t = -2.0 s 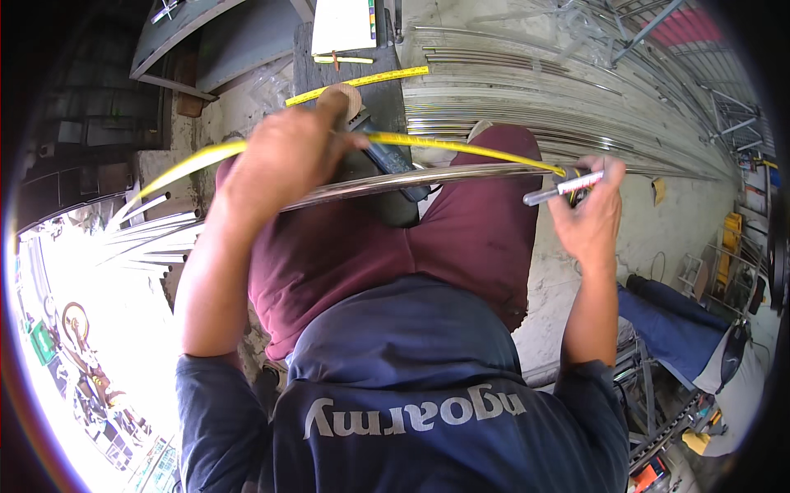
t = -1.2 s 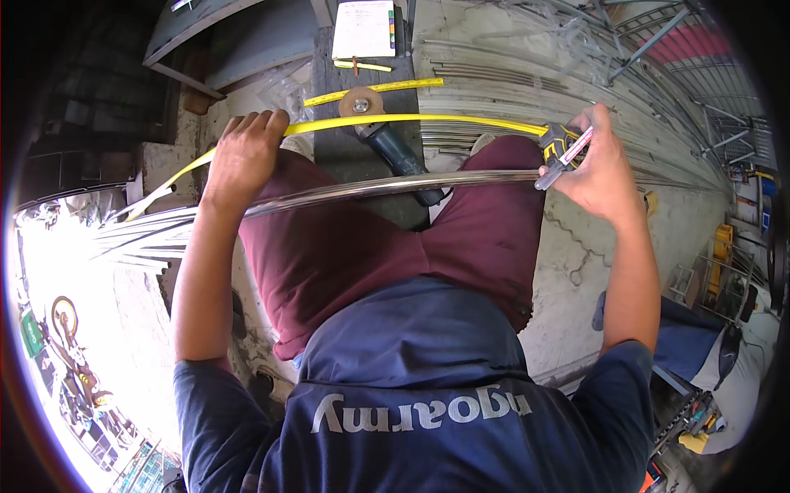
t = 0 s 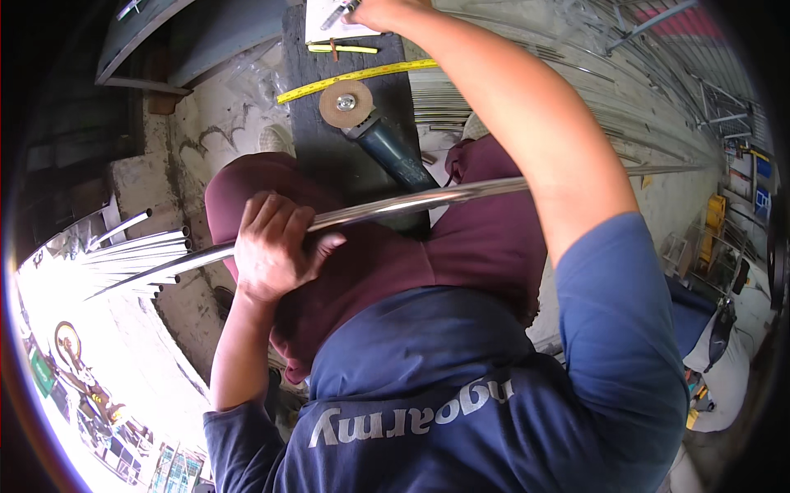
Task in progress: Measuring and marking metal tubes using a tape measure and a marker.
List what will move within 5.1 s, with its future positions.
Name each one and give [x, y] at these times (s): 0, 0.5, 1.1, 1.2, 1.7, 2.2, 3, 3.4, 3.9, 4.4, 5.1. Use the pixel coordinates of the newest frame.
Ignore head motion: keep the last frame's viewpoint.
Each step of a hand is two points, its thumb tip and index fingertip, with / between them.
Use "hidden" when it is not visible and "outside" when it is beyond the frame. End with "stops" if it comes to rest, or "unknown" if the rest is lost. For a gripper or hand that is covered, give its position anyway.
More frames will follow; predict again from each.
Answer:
yellow and black tape measure: [408, 52] [348, 20] [356, 13] stops
white marker pen: [342, 11] [362, 30] [428, 91] [457, 97] [490, 192] [486, 198] [494, 237] [454, 282] [427, 338] [435, 288] [436, 280]
long shiny steel tube: [401, 205] [393, 215] [399, 194] [398, 189] [400, 178] [392, 193] [375, 213] [375, 250] [378, 264] [378, 264] [352, 238]
short yellow tape strip: [358, 75] [358, 75] [353, 74] [375, 57] [461, 108] [436, 94] [376, 119] [227, 278] [230, 266] [346, 183] [371, 211]
left hand: [339, 231]/[311, 214] [334, 226]/[302, 202] [328, 233]/[300, 217] [324, 235]/[297, 220] [312, 240]/[293, 230] [302, 252]/[279, 245] [269, 266]/[248, 249] [289, 333]/[248, 261] [328, 332]/[318, 304] [362, 240]/[352, 228] [380, 272]/[369, 247]
right hand: [361, 8]/outside [381, 27]/outside [434, 74]/[430, 67] [473, 79]/[467, 67] [504, 171]/[513, 164] [491, 173]/[498, 166] [475, 196]/[492, 205] [425, 232]/[445, 250] [391, 310]/[406, 313] [394, 244]/[441, 243] [372, 257]/[414, 246]

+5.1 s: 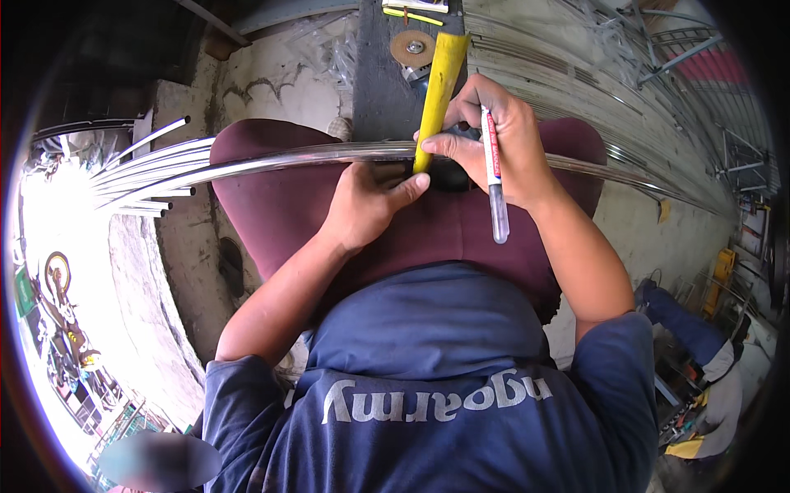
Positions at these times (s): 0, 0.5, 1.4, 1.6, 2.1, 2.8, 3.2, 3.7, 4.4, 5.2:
white marker pen: [492, 170] [425, 95] [466, 157] [456, 147] [449, 143] [444, 140] [455, 145] [445, 151] [459, 169] [461, 178]
long shiny steel tube: [401, 150] [399, 151] [395, 139] [391, 131] [388, 136] [387, 141] [392, 142] [403, 147] [413, 147] [414, 148]
short yellow tape strip: [436, 105] [404, 119] [403, 138] [388, 132] [385, 136] [385, 141] [392, 142] [393, 149] [402, 147] [404, 148]
left hand: [425, 183]/[415, 165] [425, 162]/[401, 119] [410, 148]/[407, 136] [395, 138]/[402, 131] [383, 140]/[403, 157] [390, 147]/[411, 168] [394, 149]/[407, 175] [392, 153]/[417, 176] [405, 154]/[415, 182] [407, 156]/[416, 186]
right hand: [430, 141]/[478, 126] [405, 125]/[423, 100] [440, 157]/[465, 126] [430, 152]/[457, 119] [422, 158]/[446, 120] [420, 160]/[450, 119] [426, 158]/[453, 124] [428, 147]/[447, 126] [435, 154]/[465, 140] [435, 156]/[463, 139]

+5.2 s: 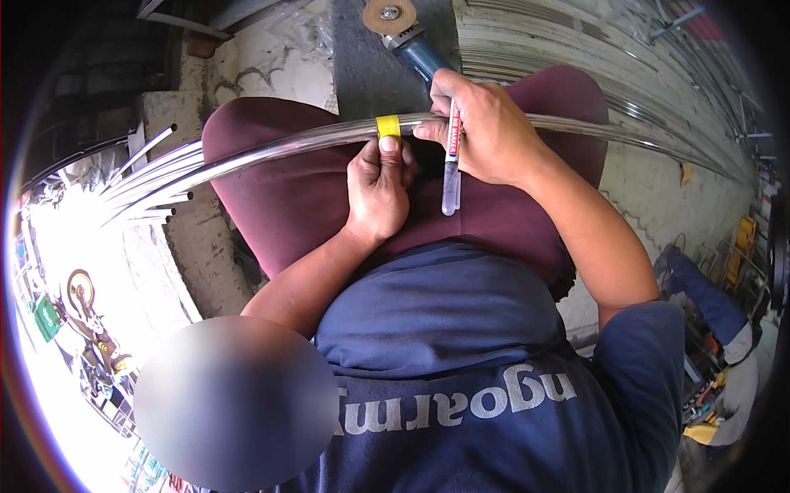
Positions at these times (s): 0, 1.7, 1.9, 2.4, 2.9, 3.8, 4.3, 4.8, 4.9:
white marker pen: [453, 153] [470, 186] [462, 189] [460, 186] [460, 177] [469, 134] [485, 110] [424, 52] [420, 61]
right hand: [421, 131]/[450, 109] [425, 168]/[426, 149] [424, 164]/[425, 151] [427, 162]/[424, 148] [420, 158]/[421, 142] [417, 137]/[422, 118] [420, 114]/[428, 99] [402, 68]/[415, 80] [399, 75]/[412, 88]

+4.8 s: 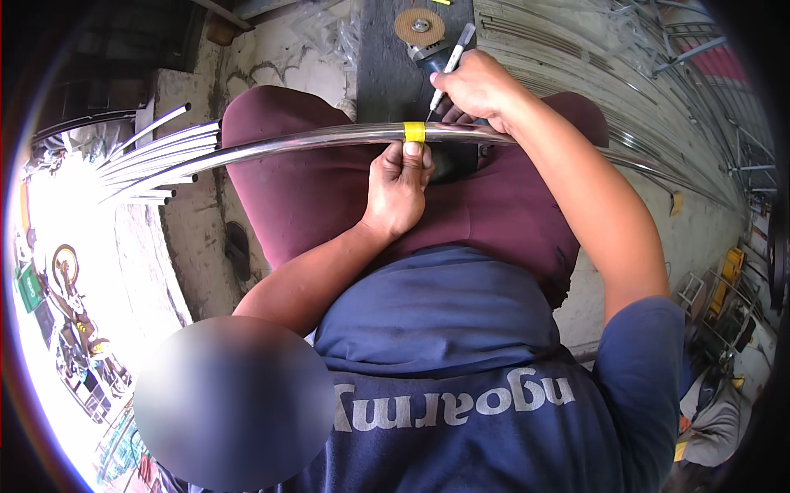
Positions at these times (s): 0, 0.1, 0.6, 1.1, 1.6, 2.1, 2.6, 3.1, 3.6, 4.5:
white marker pen: [452, 67] [446, 74] [430, 91] [425, 80] [426, 61] [436, 54] [442, 55] [480, 45] [499, 103] [593, 152]
short yellow tape strip: [415, 132] [415, 131] [416, 132] [414, 131] [413, 132] [413, 131] [413, 132] [410, 131] [404, 143] [516, 132]
left hand: [417, 137]/[427, 165] [417, 138]/[427, 165] [419, 139]/[427, 166] [417, 137]/[425, 166] [416, 138]/[425, 167] [417, 138]/[425, 166] [416, 138]/[424, 166] [412, 139]/[424, 163] [392, 134]/[405, 133] [438, 172]/[455, 142]
right hand: [429, 78]/[439, 92] [425, 84]/[434, 99] [415, 104]/[427, 118] [415, 90]/[424, 100] [417, 78]/[424, 66] [426, 72]/[430, 57] [428, 76]/[432, 53] [453, 51]/[462, 53] [463, 105]/[476, 94] [541, 146]/[584, 138]

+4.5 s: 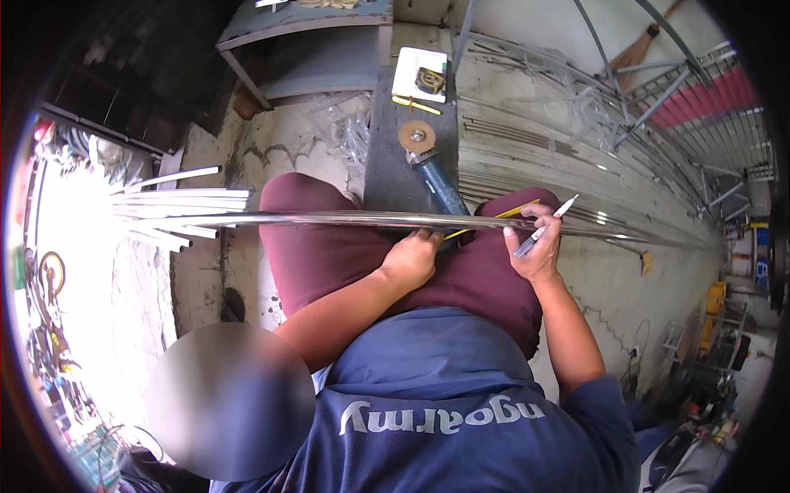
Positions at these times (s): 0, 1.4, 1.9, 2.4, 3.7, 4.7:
yellow and black tape measure: [430, 81] [430, 81] [430, 79] [292, 145] [253, 235] [441, 235]
white marker pen: [544, 227] [537, 220] [522, 218] [420, 195] [404, 216] [509, 221]
long shiny steel tube: [413, 221] [455, 217] [421, 228] [353, 206] [353, 240] [559, 233]
short yellow tape strip: [488, 221] [431, 120] stops
left hand: [426, 254]/[440, 231] [407, 108]/[407, 96] [413, 103]/[426, 86] [318, 160]/[279, 141] [280, 248]/[242, 216] [421, 217]/[426, 196]
right hand: [505, 229]/[537, 217] [498, 231]/[527, 215] [504, 236]/[515, 220] [396, 215]/[414, 196] [396, 242]/[401, 217] [461, 242]/[498, 222]

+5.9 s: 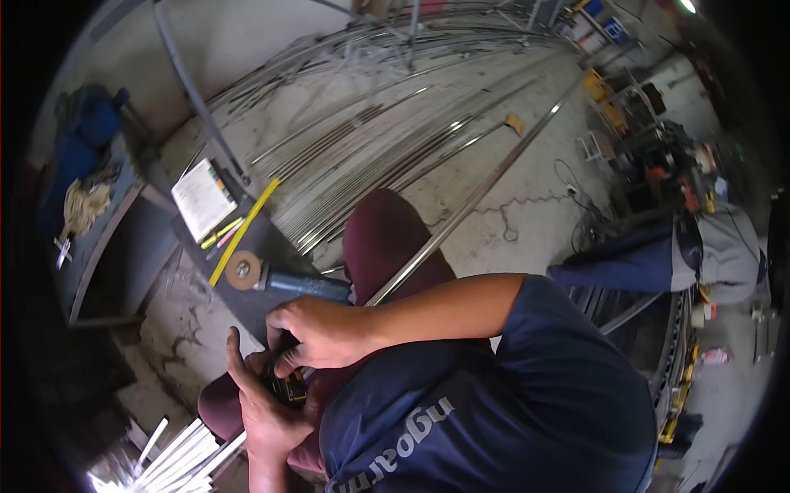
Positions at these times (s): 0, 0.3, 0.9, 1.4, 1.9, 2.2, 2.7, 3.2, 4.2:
yellow and black tape measure: [286, 387] [263, 389] [306, 396] [309, 337] [305, 422] [297, 427] [313, 438] outside [326, 412]
left hand: [318, 382]/[229, 329] [265, 401]/[256, 354] [299, 388]/[286, 389] [317, 333]/[298, 322] [264, 428]/[252, 424] [315, 419]/[314, 390] [319, 423]/[314, 426] [244, 488]/[244, 485] [364, 406]/[351, 408]
right hand: [283, 372]/[282, 345] [406, 204]/[410, 212] [539, 98]/[530, 107] [414, 198]/[405, 209] [561, 130]/[559, 130] [557, 147]/[550, 150] [527, 131]/[521, 136] [486, 169]/[474, 172] [554, 130]/[545, 128]

